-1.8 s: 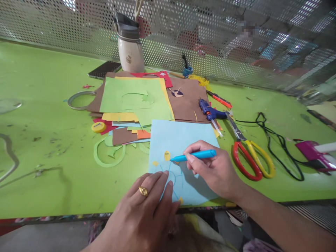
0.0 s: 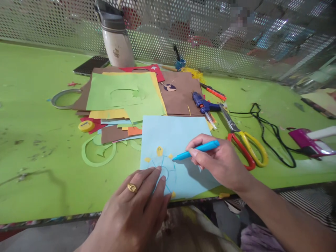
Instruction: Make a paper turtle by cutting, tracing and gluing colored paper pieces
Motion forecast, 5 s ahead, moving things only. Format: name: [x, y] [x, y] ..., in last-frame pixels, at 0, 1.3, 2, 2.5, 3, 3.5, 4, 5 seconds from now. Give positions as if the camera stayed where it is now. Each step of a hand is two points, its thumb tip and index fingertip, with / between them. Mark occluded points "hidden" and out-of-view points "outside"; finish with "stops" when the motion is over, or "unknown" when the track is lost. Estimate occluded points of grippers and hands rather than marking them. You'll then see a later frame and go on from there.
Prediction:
blue marker pen: [197, 150] [200, 159] [205, 171] [206, 181] [205, 184] [214, 188] [202, 201] [184, 216]
left hand: [164, 197]/[167, 184] [162, 197]/[166, 185] [160, 198]/[167, 182] [157, 202]/[167, 182] [158, 203]/[166, 184] [151, 212]/[166, 191] [151, 218]/[171, 195] [143, 216]/[164, 186]
right hand: [190, 151]/[189, 154] [192, 160]/[193, 164] [196, 170]/[197, 176] [198, 179]/[198, 184] [195, 183]/[197, 188] [203, 185]/[203, 190] [192, 200]/[192, 207] [174, 219]/[172, 223]

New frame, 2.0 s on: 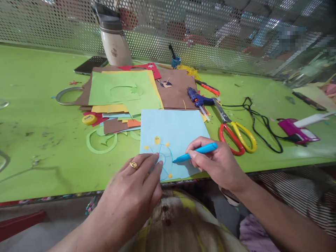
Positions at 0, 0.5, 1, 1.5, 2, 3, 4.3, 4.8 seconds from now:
blue marker pen: [196, 153] [197, 160] [196, 163] [202, 164] [193, 175] [177, 187] [180, 194] [184, 194]
left hand: [157, 178]/[164, 165] [154, 181]/[164, 165] [155, 181]/[163, 167] [149, 189]/[162, 173] [149, 193]/[167, 175] [143, 192]/[160, 167] [146, 187]/[154, 189] [146, 188]/[153, 189]
right hand: [188, 153]/[189, 157] [190, 159]/[190, 164] [187, 163]/[189, 167] [193, 162]/[193, 167] [184, 176]/[184, 181] [168, 190]/[166, 193] [170, 199]/[166, 194] [176, 200]/[171, 195]

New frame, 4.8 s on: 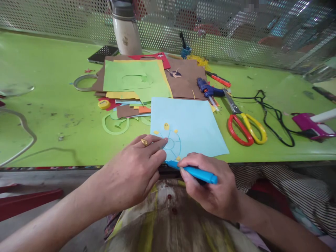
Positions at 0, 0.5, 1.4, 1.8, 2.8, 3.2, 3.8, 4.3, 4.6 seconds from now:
blue marker pen: [192, 171] [213, 169] [197, 167] [202, 164] [218, 155] [200, 149] [188, 142] [185, 118] [179, 117]
left hand: [156, 165]/[162, 167] [158, 165]/[161, 168] [164, 162]/[160, 170] [163, 160]/[160, 169] [163, 160]/[160, 168] [162, 160]/[161, 169] [170, 158]/[174, 153] [174, 164]/[174, 150] [174, 163]/[174, 150]
right hand: [183, 175]/[179, 171] [201, 170]/[197, 168] [190, 169]/[187, 169] [194, 165]/[192, 167] [208, 155]/[206, 155] [193, 156]/[182, 144] [184, 151]/[172, 146] [180, 118]/[175, 121] [172, 117]/[172, 123]

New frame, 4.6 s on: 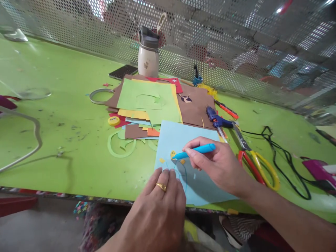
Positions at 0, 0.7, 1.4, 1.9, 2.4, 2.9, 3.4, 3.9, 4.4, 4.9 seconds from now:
blue marker pen: [194, 152] [186, 154] [191, 153] [191, 150] [184, 145] [178, 147] [185, 144] [174, 154] [167, 164] [161, 175]
left hand: [180, 204]/[182, 185] [180, 208]/[183, 187] [179, 209]/[184, 186] [180, 207]/[184, 186] [180, 209]/[184, 186] [180, 210]/[183, 187] [183, 208]/[183, 184] [198, 207]/[186, 181] [215, 214]/[198, 198] [216, 217]/[202, 210]
right hand: [187, 151]/[186, 157] [180, 153]/[178, 158] [185, 152]/[184, 158] [185, 150]/[184, 155] [175, 144]/[180, 152] [170, 146]/[174, 155] [177, 140]/[179, 149] [166, 153]/[170, 159] [159, 166]/[165, 171] [155, 181]/[158, 185]

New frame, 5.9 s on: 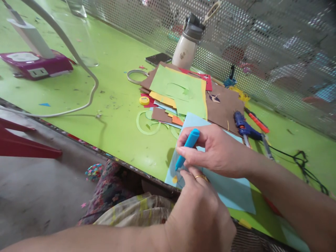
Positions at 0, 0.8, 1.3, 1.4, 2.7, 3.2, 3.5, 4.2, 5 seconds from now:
blue marker pen: [187, 149] [187, 153] [188, 148] [189, 148] [193, 138] [195, 135] [197, 133] [233, 123] [223, 144]
left hand: [225, 207]/[207, 195] [225, 208]/[204, 199] [223, 206]/[210, 190] [223, 206]/[208, 188] [215, 201]/[205, 175] [212, 199]/[203, 172] [210, 197]/[203, 170] [208, 198]/[200, 177] [187, 153]/[186, 142]
right hand: [182, 151]/[183, 155] [180, 157]/[183, 160] [181, 150]/[187, 154] [181, 148]/[188, 152] [186, 138]/[192, 141] [189, 133]/[192, 135] [192, 131]/[196, 135] [225, 123]/[216, 120] [216, 157]/[211, 144]

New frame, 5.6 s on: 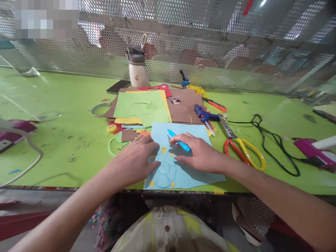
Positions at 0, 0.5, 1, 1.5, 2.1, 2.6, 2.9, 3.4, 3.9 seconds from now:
blue marker pen: [179, 141] [162, 137] [162, 136] [161, 137] [166, 128] [184, 128] [179, 138] [174, 130] [139, 104]
blue and yellow paper turtle: [164, 170] [164, 170] [164, 170] [163, 168] [163, 165] [132, 126] [138, 121] [141, 123] [141, 125]
left hand: [159, 162]/[159, 151] [159, 164]/[159, 153] [157, 164]/[155, 157] [159, 163]/[159, 153] [159, 155]/[161, 144] [128, 117]/[129, 110] [135, 110]/[135, 109] [130, 109]/[129, 106] [125, 109]/[124, 105]
right hand: [176, 159]/[169, 145] [170, 159]/[156, 147] [168, 147]/[155, 143] [168, 148]/[155, 148] [168, 144]/[155, 137] [177, 140]/[175, 131] [175, 148]/[171, 142] [172, 141]/[164, 131] [136, 118]/[135, 111]

